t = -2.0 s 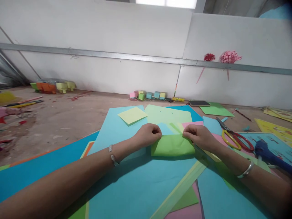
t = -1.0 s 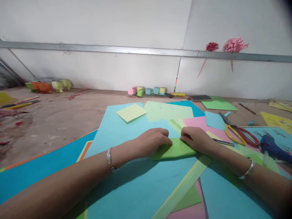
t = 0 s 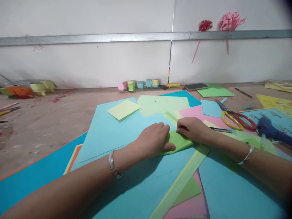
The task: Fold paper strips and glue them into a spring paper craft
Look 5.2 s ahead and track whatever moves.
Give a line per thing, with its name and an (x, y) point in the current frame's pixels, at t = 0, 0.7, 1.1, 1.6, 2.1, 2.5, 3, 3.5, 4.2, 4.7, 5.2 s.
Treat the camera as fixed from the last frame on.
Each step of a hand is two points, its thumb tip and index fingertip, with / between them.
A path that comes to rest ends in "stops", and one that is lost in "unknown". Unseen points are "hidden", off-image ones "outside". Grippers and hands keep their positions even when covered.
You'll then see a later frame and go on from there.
bright green square of paper: (175, 142) (174, 143) (172, 144) (173, 144) (176, 141) (177, 141) (182, 139) (171, 145) (167, 123) (163, 123) (163, 135)
left hand: (173, 147)/(165, 137) (167, 155)/(166, 141) (153, 159)/(167, 141) (160, 150)/(170, 153) (171, 151)/(174, 156) (175, 154)/(179, 154) (188, 156)/(193, 149) (179, 135)/(178, 133) (146, 116)/(147, 118) (139, 125)/(143, 130) (152, 135)/(163, 130)
right hand: (178, 129)/(181, 132) (179, 129)/(181, 132) (178, 129)/(182, 132) (179, 129)/(181, 132) (178, 129)/(181, 132) (178, 129)/(181, 132) (179, 129)/(181, 131) (180, 128)/(182, 131) (186, 113)/(177, 113) (181, 128)/(179, 132) (175, 138)/(171, 139)

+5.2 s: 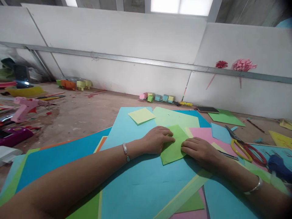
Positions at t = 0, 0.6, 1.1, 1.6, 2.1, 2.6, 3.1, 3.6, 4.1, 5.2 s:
bright green square of paper: (174, 145) (176, 144) (177, 150) (175, 150) (174, 150) (175, 147) (175, 150) (176, 150) (171, 137) (173, 144)
left hand: (165, 143)/(175, 142) (167, 133)/(169, 130) (175, 167)/(177, 141) (171, 166)/(177, 140) (171, 166)/(177, 140) (178, 154)/(177, 141) (176, 167)/(177, 140) (174, 169)/(179, 142) (169, 168)/(178, 165) (164, 173)/(162, 169)
right hand: (186, 150)/(181, 151) (187, 157)/(185, 158) (189, 167)/(192, 166) (182, 150)/(186, 154) (179, 151)/(185, 153) (178, 150)/(184, 153) (179, 151)/(185, 154) (179, 150)/(184, 154) (180, 148)/(184, 154) (176, 154)/(182, 150)

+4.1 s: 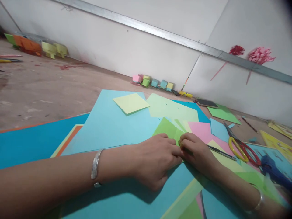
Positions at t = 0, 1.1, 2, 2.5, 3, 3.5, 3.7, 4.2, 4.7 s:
bright green square of paper: (169, 132) (170, 141) (175, 144) (176, 141) (173, 143) (167, 130) (167, 129) (173, 131) (177, 136)
left hand: (165, 174)/(175, 168) (157, 182)/(155, 176) (157, 182)/(168, 182) (182, 200)/(187, 163) (181, 182)/(171, 182) (160, 148)/(161, 149) (156, 147)/(159, 151) (165, 152)/(164, 149) (170, 174)/(168, 148)
right hand: (178, 146)/(183, 153) (173, 152)/(180, 148) (189, 158)/(186, 140) (190, 156)/(186, 139) (190, 157)/(184, 134) (197, 142)/(186, 140) (192, 145)/(185, 147) (193, 139)/(183, 135) (190, 159)/(184, 155)

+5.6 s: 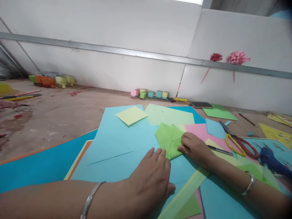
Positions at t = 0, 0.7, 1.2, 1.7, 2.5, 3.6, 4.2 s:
left hand: (172, 186)/(167, 163) (173, 185)/(167, 163) (174, 182)/(170, 160) (174, 184)/(170, 159) (175, 185)/(168, 163) (172, 186)/(164, 167) (160, 148)/(162, 149)
right hand: (177, 146)/(183, 149) (178, 144)/(183, 148) (178, 144)/(183, 148) (178, 144)/(183, 145) (193, 166)/(191, 173) (198, 157)/(188, 152) (196, 147)/(184, 139)

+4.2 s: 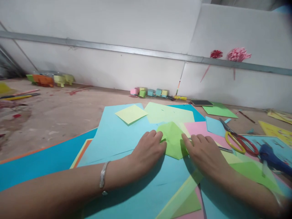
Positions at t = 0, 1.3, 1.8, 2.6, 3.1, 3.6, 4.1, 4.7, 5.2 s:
bright green square of paper: (173, 140) (170, 145) (169, 146) (168, 145) (169, 144) stops
left hand: (160, 147)/(161, 148) (157, 170)/(156, 171) (162, 186)/(160, 176) (158, 169)/(156, 175) (162, 173)/(162, 170) (161, 173)/(159, 174) (162, 177)/(160, 172) (171, 189)/(164, 169) (161, 180)/(161, 177)
right hand: (196, 145)/(184, 137) (179, 147)/(184, 154) (177, 145)/(181, 152) (175, 147)/(180, 153) (176, 148)/(180, 153) (176, 146)/(180, 153) (185, 152)/(193, 152) (188, 152)/(195, 153) (188, 153)/(195, 153)

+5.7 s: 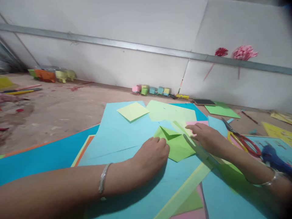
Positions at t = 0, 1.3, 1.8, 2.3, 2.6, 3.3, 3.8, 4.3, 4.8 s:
left hand: (160, 152)/(162, 158) (165, 169)/(162, 173) (161, 167)/(163, 173) (160, 167)/(164, 174) (162, 165)/(165, 171) (175, 176)/(169, 162) (176, 177)/(171, 160) (173, 177)/(167, 164) (175, 178)/(168, 163)
right hand: (195, 133)/(187, 130) (181, 143)/(186, 146) (177, 143)/(185, 147) (177, 143)/(185, 146) (178, 143)/(184, 146) (178, 142)/(185, 145) (179, 145)/(186, 141) (185, 145)/(192, 144) (187, 143)/(185, 150)

